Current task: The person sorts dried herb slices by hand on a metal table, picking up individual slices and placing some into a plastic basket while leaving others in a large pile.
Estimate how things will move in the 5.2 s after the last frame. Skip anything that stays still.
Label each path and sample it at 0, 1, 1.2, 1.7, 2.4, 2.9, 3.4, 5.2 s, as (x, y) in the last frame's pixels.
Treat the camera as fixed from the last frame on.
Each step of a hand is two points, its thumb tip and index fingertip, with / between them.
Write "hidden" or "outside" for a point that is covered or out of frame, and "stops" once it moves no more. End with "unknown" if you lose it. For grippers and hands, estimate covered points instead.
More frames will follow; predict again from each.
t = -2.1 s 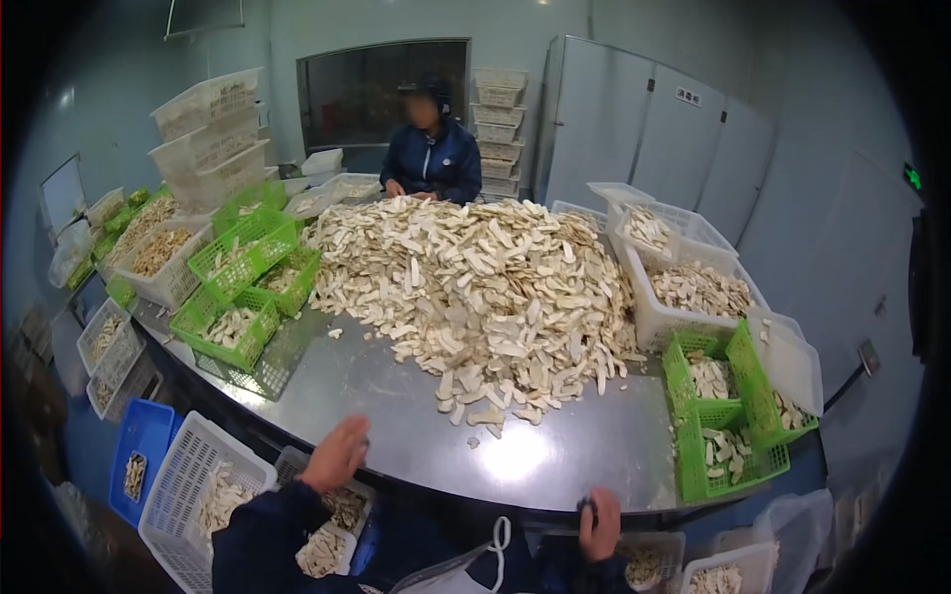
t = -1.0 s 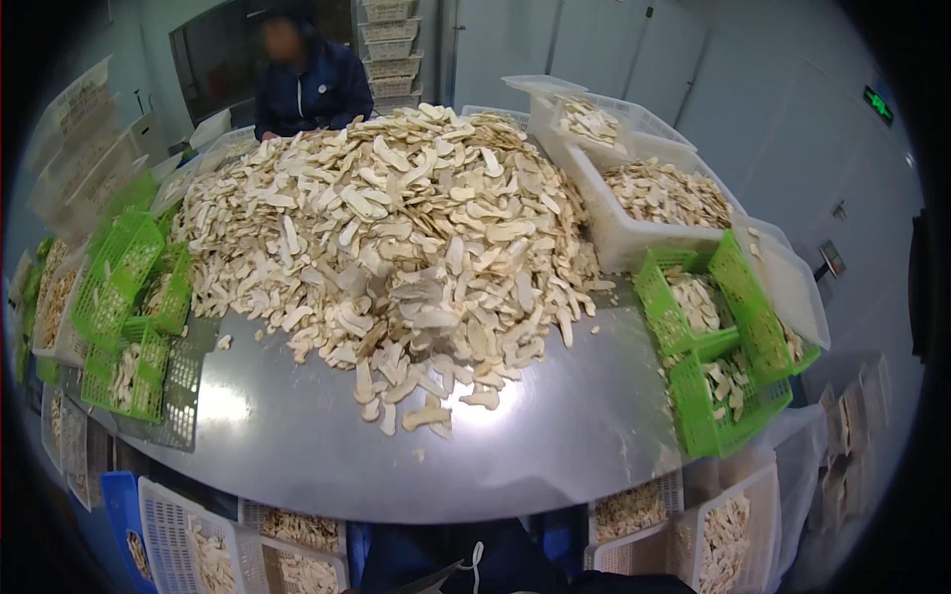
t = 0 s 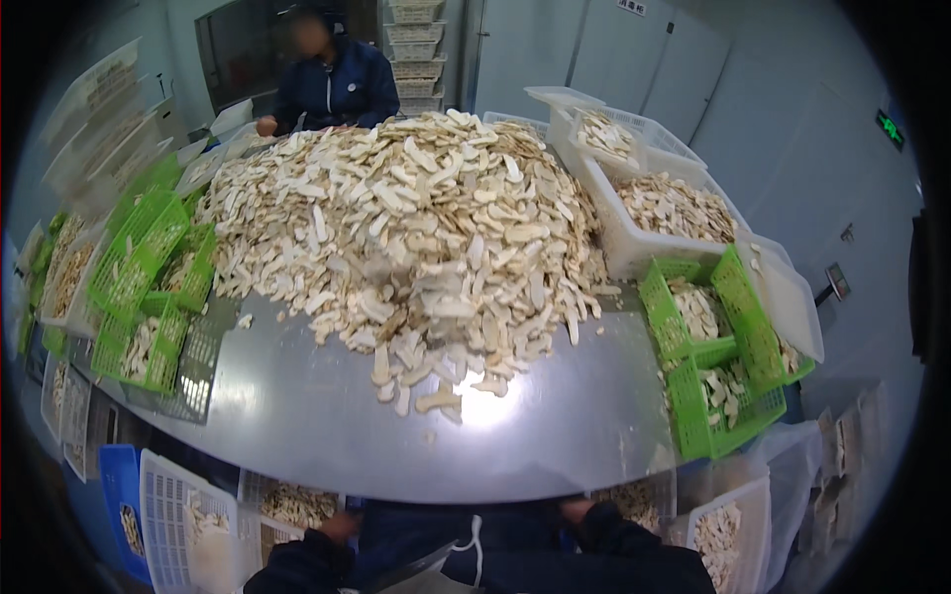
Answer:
bunch of dried herb slices: hidden hidden hidden hidden hidden (443, 402) (438, 404) (424, 411)
left hand: (368, 516)/(366, 515) (415, 437)/(429, 432) (421, 430)/(436, 424) (418, 427)/(436, 420) (436, 424)/(449, 417) (439, 412)/(452, 399) (434, 415)/(449, 406) (427, 428)/(438, 407)
right hand: (548, 495)/(547, 490) (446, 402)/(442, 392) (454, 392)/(452, 383) (474, 382)/(473, 366) (467, 401)/(477, 385) (441, 408)/(450, 394) (439, 418)/(448, 401) (435, 420)/(440, 401)

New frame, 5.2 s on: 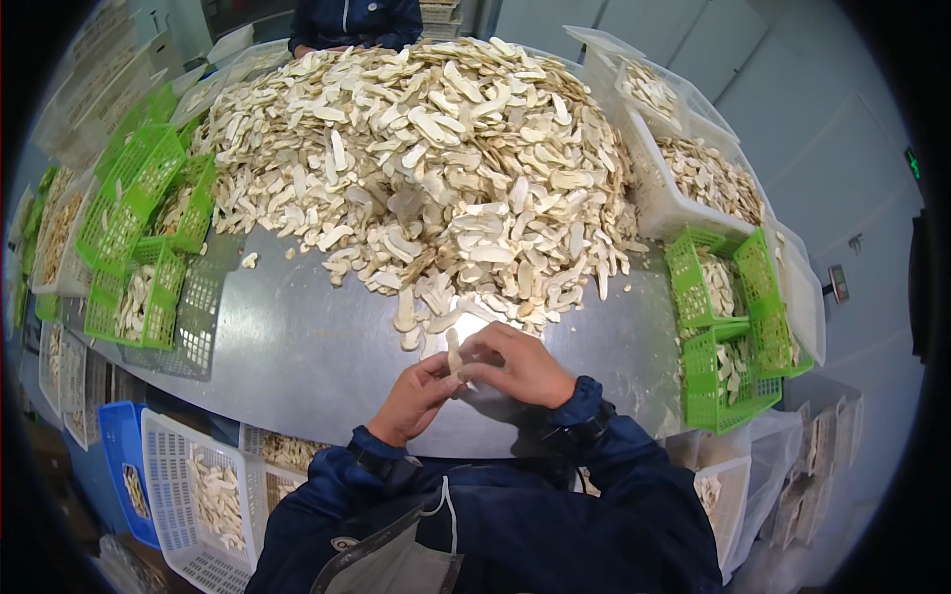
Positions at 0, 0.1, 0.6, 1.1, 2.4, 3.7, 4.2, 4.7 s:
bunch of dried herb slices: (455, 359) (458, 360) (462, 361) (466, 376) (413, 366) (403, 368) (432, 368) (424, 372)
left hand: (457, 378)/(467, 353) (460, 383)/(470, 358) (468, 386)/(473, 360) (469, 398)/(468, 353) (414, 358)/(428, 339) (400, 361)/(418, 343) (437, 359)/(459, 351) (390, 347)/(444, 342)
right hand: (469, 371)/(473, 350) (463, 376)/(468, 353) (468, 376)/(477, 358) (478, 363)/(466, 344) (481, 306)/(475, 286) (471, 400)/(458, 380) (492, 329)/(492, 317) (510, 333)/(513, 322)

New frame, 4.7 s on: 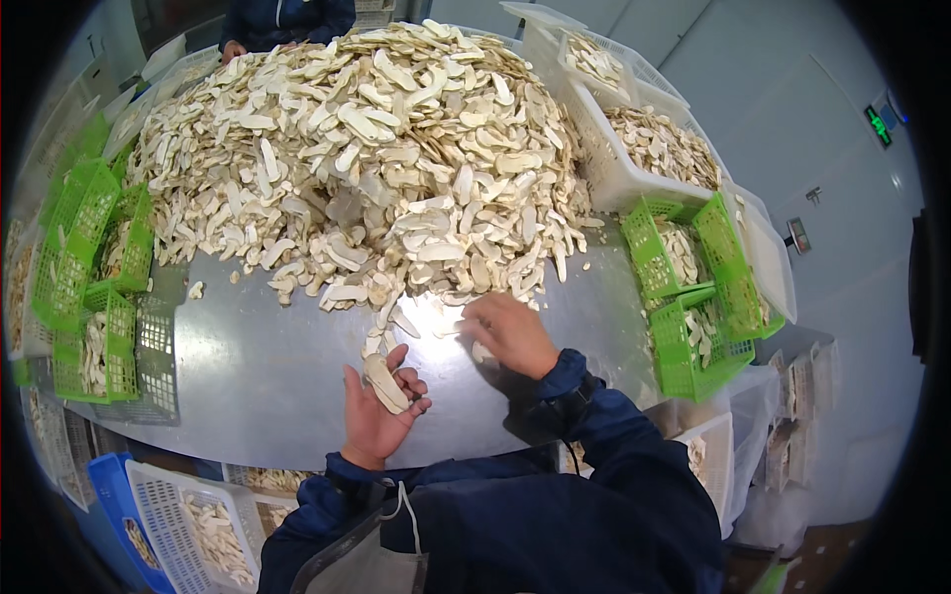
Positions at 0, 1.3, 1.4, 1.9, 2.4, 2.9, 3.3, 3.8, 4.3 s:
bunch of dried herb slices: (386, 383) (397, 381) (395, 385) (395, 388) (394, 389) (385, 390) (376, 398) (367, 396) (381, 376)
left hand: (348, 363)/(402, 349) (383, 374)/(405, 345) (387, 377)/(407, 348) (388, 377)/(410, 354) (387, 380)/(408, 354) (369, 373)/(391, 348) (344, 371)/(382, 347) (344, 385)/(373, 356) (357, 359)/(383, 333)
right hand: (468, 330)/(469, 318) (421, 341)/(405, 325) (417, 326)/(396, 311) (445, 315)/(439, 290) (385, 314)/(374, 298) (379, 294)/(373, 286) (416, 306)/(410, 294) (429, 322)/(432, 305) (449, 296)/(444, 292)

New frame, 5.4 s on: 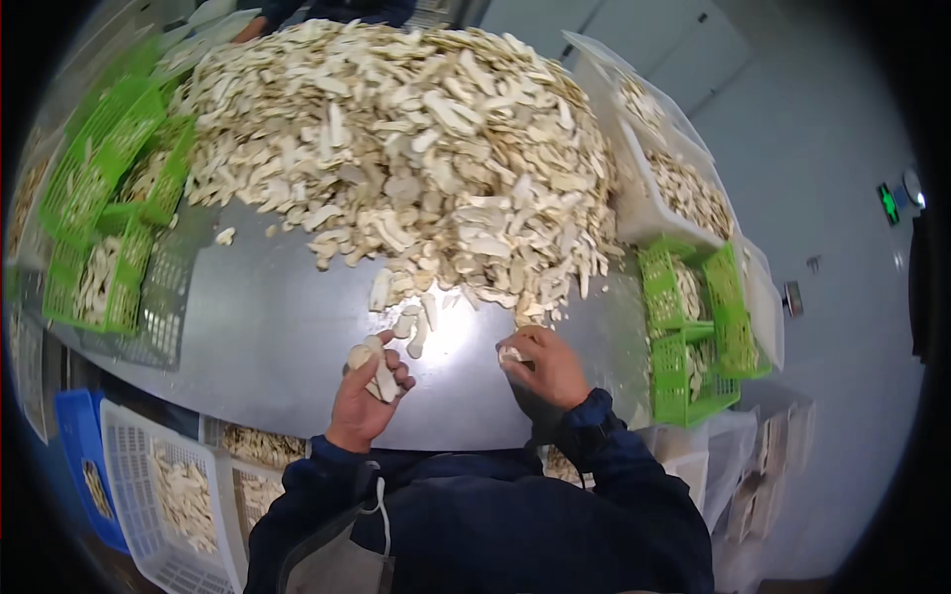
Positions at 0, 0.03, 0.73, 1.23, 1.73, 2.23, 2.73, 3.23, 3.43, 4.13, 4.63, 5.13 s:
bunch of dried herb slices: (374, 368) (376, 369) (418, 376) (447, 371) (454, 368) (453, 361) (460, 361) (452, 357) (450, 356) stops
long dried herb slice: hidden hidden hidden hidden (577, 288) (472, 375) hidden hidden hidden hidden hidden hidden
left hand: (374, 356)/(390, 334) (374, 356)/(389, 334) (418, 364)/(434, 349) (448, 358)/(466, 347) (451, 356)/(470, 344) (458, 365)/(461, 337) (473, 367)/(471, 343) (447, 350)/(463, 328) (446, 349)/(458, 325) stops
right hand: (514, 358)/(510, 339) (516, 367)/(511, 348) (517, 342)/(512, 320) (584, 325)/(583, 314) (579, 302)/(581, 296) (482, 370)/(471, 356) (489, 354)/(490, 343) (515, 330)/(517, 319) (518, 330)/(519, 316) (553, 319)/(554, 308) (535, 304)/(544, 285) (531, 303)/(535, 289)

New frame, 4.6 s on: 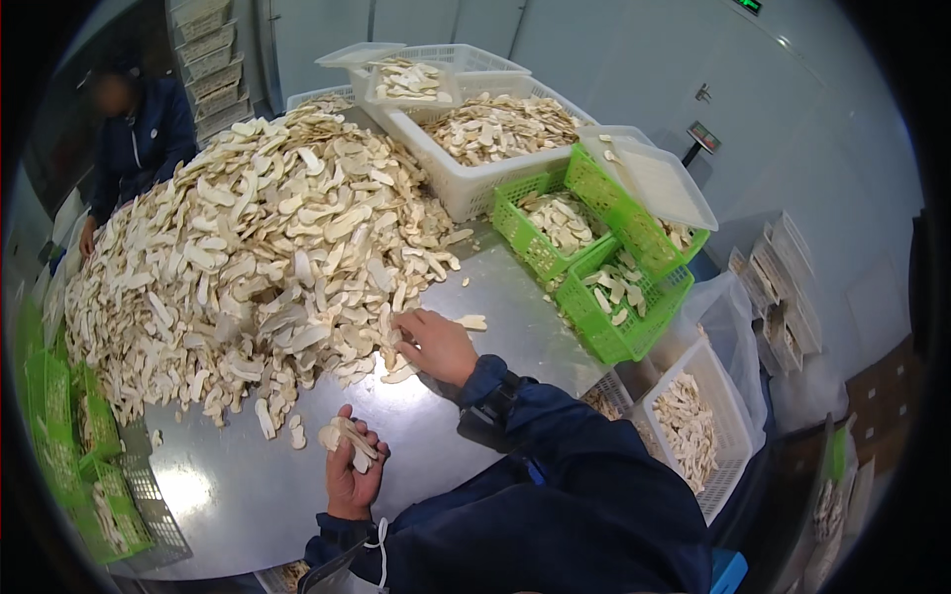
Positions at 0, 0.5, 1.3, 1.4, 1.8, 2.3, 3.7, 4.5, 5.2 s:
small handful of dried herb slices: hidden hidden hidden hidden hidden hidden (458, 335) (459, 348) (510, 352)
right hand: (401, 345)/(397, 323) (397, 346)/(394, 331) (478, 222)/(470, 209) (441, 290)/(433, 276) (440, 341)/(429, 333) (430, 356)/(437, 309) (486, 319)/(480, 313) (465, 363)/(468, 343) (515, 371)/(513, 344)

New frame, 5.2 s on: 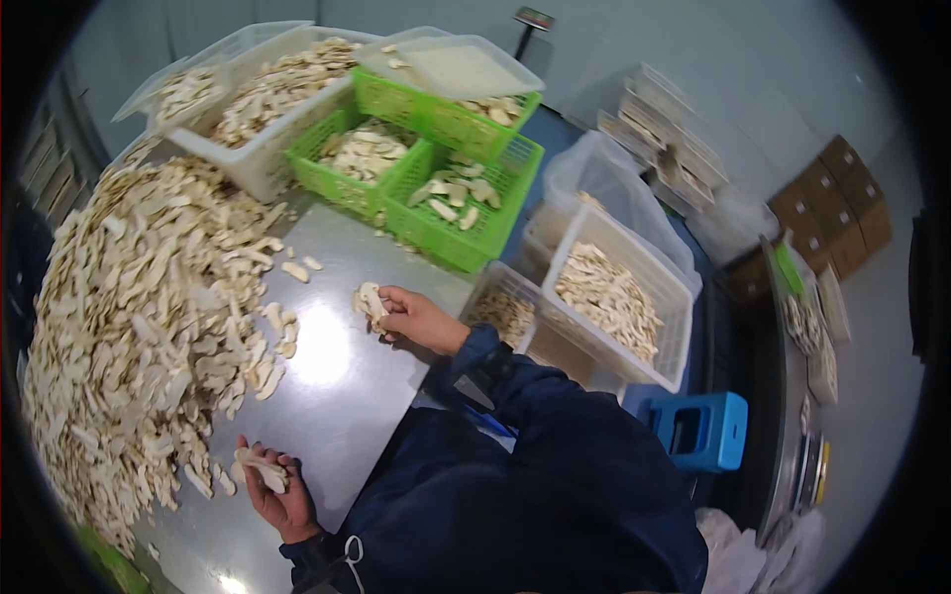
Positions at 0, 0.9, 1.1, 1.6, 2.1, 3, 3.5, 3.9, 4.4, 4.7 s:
short dried herb slice: hidden hidden hidden hidden hidden hidden hidden hidden (330, 331) (361, 337)
left hand: (246, 469)/(238, 437) (250, 468)/(246, 437) (253, 467)/(251, 436) (254, 465)/(252, 435) (254, 466)/(253, 434) (256, 464)/(255, 434) (257, 462)/(257, 432) (256, 461)/(256, 432) (252, 465)/(251, 433) (248, 464)/(245, 432)
right hand: (380, 322)/(370, 295) (476, 254)/(484, 257) (498, 252)/(506, 250) (496, 227)/(517, 202) (278, 322)/(279, 293) (305, 341)/(296, 323) (310, 290)/(284, 270) (271, 339)/(252, 333) (334, 338)/(327, 323) (371, 346)/(373, 330)

